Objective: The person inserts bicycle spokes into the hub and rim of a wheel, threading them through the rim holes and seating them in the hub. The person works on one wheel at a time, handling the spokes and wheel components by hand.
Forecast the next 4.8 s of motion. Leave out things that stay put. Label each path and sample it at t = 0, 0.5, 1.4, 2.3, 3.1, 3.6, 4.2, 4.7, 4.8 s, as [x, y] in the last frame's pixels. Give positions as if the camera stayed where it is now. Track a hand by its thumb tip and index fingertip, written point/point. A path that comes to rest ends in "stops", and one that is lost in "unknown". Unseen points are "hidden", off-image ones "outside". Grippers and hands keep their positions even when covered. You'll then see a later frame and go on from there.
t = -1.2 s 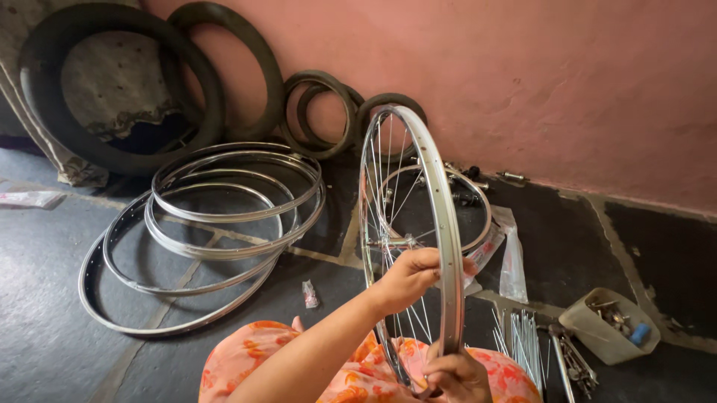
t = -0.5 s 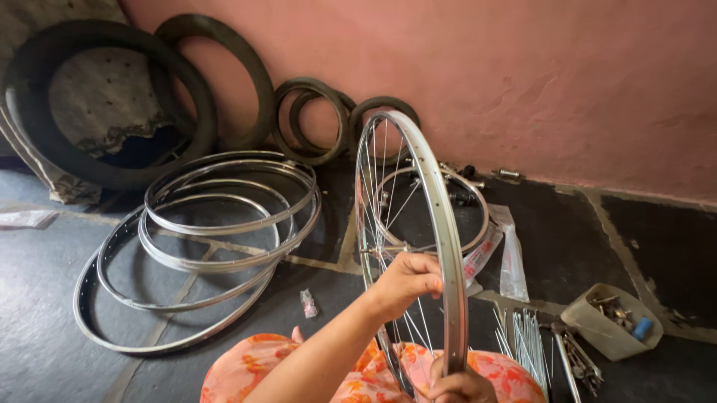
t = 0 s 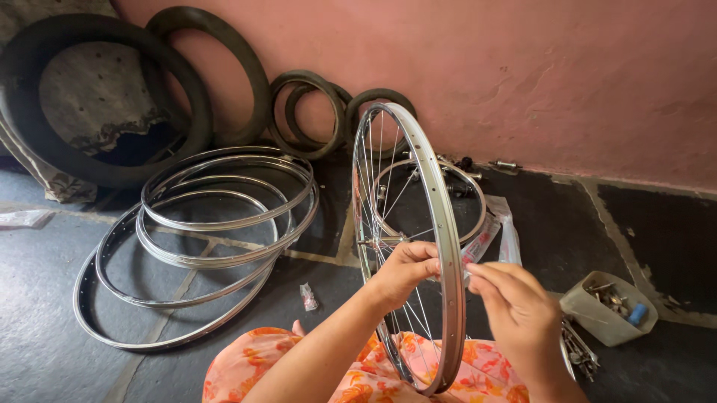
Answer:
left hand: [442, 264]/[446, 264] [441, 264]/[446, 261] [441, 265]/[447, 264] [438, 275]/[445, 267] [438, 273]/[452, 274] [434, 278]/[446, 274] [436, 281]/[448, 277] [432, 281]/[444, 279] [431, 283]/[441, 281]
right hand: [478, 282]/[475, 267] [456, 278]/[448, 260] [452, 275]/[452, 263] [450, 289]/[446, 273] [451, 343]/[466, 311] [448, 350]/[462, 321] [445, 352]/[458, 321] [444, 352]/[458, 322] [437, 359]/[458, 323]

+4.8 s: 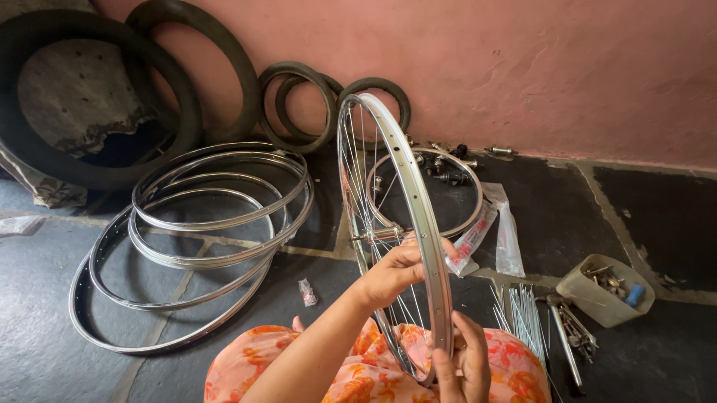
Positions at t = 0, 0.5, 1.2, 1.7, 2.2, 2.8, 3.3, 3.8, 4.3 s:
spoked silver bicycle wheel: [394, 237] [395, 239] [395, 238] [398, 238] [396, 238] [370, 234] [356, 226] [326, 208] [321, 209]
thin metal spoke: hidden hidden hidden hidden hidden hidden hidden [486, 301] [411, 242]
left hand: [429, 276]/[439, 273] [429, 278]/[438, 270] [433, 276]/[439, 269] [433, 274]/[442, 270] [434, 266]/[446, 267] [355, 297]/[367, 256] [320, 316]/[302, 277] [260, 225]/[269, 176] [247, 232]/[257, 183]
right hand: [438, 350]/[457, 314] [425, 352]/[456, 316] [426, 353]/[459, 319] [427, 352]/[460, 316] [426, 352]/[459, 316] [457, 293]/[459, 276] [528, 356]/[532, 351] [495, 292]/[487, 279] [456, 261]/[443, 255]

